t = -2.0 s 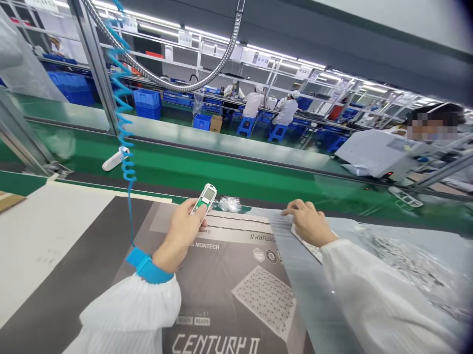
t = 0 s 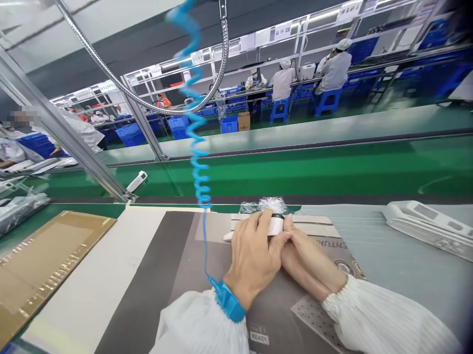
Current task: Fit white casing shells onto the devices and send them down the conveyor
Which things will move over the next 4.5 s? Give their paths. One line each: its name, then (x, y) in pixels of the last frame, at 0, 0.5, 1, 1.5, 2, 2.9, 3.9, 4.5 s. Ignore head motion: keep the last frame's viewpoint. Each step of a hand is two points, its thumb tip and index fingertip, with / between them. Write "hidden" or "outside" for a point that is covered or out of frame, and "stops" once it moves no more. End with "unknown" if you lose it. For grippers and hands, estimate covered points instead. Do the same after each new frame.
white handheld device with display and green circuit board: hidden (265, 227) (216, 182) (206, 173) (173, 176) stops
white casing shell: (259, 224) (286, 222) (231, 186) (206, 171) (173, 174) stops
left hand: (286, 233)/(273, 210) (288, 242)/(278, 229) unknown
right hand: (282, 209)/(270, 216) (303, 203)/(294, 216) (281, 211)/(276, 212) (279, 214)/(276, 212) (273, 227)/(275, 213) (272, 229)/(276, 215) stops

